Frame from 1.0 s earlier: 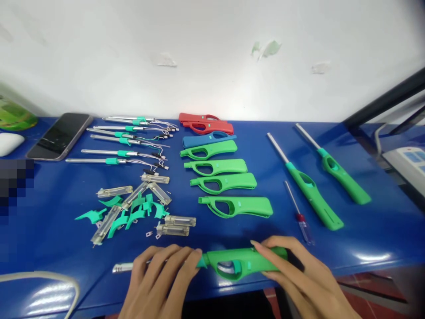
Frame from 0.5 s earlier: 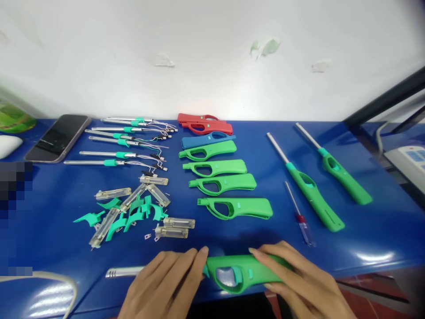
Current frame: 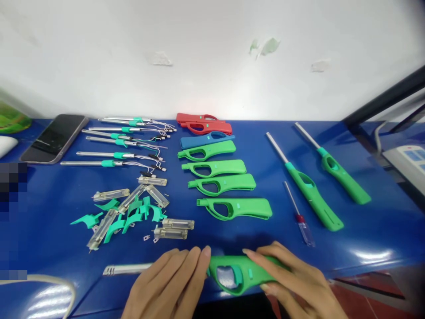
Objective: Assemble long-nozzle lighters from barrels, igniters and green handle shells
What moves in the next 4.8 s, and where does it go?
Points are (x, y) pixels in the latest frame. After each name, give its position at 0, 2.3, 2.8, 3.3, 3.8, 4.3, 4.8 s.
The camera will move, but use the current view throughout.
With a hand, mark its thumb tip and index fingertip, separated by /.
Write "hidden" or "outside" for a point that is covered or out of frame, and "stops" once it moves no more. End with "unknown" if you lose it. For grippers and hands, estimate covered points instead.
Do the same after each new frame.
green long-nozzle lighter: (222, 269) (217, 308) (216, 308) (209, 297) (196, 280) (188, 276) (186, 272)
left hand: (187, 292)/(205, 260) (170, 315)/(186, 302) (177, 303)/(177, 316) (173, 311)/(182, 290) (159, 295)/(181, 267) (150, 291)/(170, 264) (156, 282)/(175, 259)

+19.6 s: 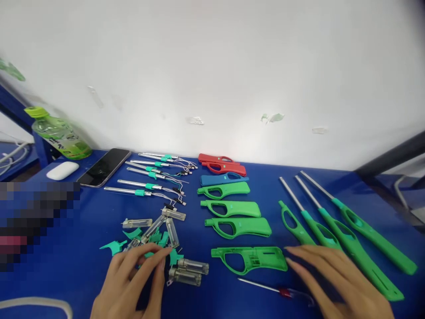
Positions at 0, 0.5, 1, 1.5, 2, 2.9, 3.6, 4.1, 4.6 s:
green handle shell base half: (252, 259) (248, 258) (253, 261) (261, 311) (236, 306) (237, 308) (237, 314) (239, 317) outside
metal barrel with teal collar and igniter wires: (140, 192) (140, 192) (146, 190) (91, 216) outside outside outside outside outside
left hand: (161, 261)/(171, 248) (130, 200)/(137, 193) (144, 197)/(141, 190) (112, 207)/(116, 189) outside outside outside/(200, 316) outside/(195, 314) outside/(193, 314)
right hand: (298, 266)/(286, 250) (271, 276)/(256, 256) (281, 280)/(262, 264) outside/(271, 313) outside/(252, 318) outside outside outside outside

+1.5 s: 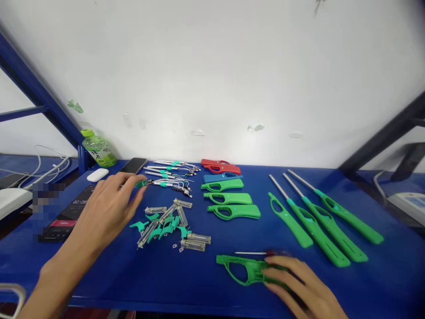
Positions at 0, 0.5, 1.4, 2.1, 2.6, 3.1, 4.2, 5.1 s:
green handle shell base half: (252, 269) (233, 268) (234, 269) (233, 272) (235, 272) (237, 273) (235, 273) (239, 272)
metal barrel with teal collar and igniter wires: (141, 183) (190, 292) (191, 281) (195, 279) (194, 277) (193, 276) (196, 275) (206, 271)
left hand: (144, 189)/(145, 179) (183, 275)/(198, 268) (177, 275)/(205, 267) (174, 277)/(205, 266) (179, 278)/(201, 265) (185, 274)/(200, 268) (190, 277)/(203, 265) (219, 262)/(230, 266)
right hand: (273, 281)/(259, 269) (254, 278)/(245, 274) (255, 280)/(245, 275) (255, 280)/(245, 275) (256, 282)/(246, 276) (248, 308)/(251, 281) (254, 280)/(241, 278) (252, 279)/(241, 275)

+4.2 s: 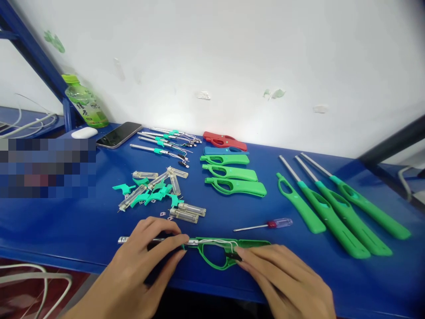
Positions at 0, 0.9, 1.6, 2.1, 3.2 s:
green handle shell base half: (230, 250) (235, 249) (232, 250) (232, 250) (238, 249)
teal plastic trigger: (175, 200) (175, 200) (175, 200) (173, 193) (225, 256)
left hand: (175, 248)/(191, 236) (211, 236)/(224, 242) (169, 195)/(176, 195) (164, 188)/(168, 192) (193, 247)/(220, 245)

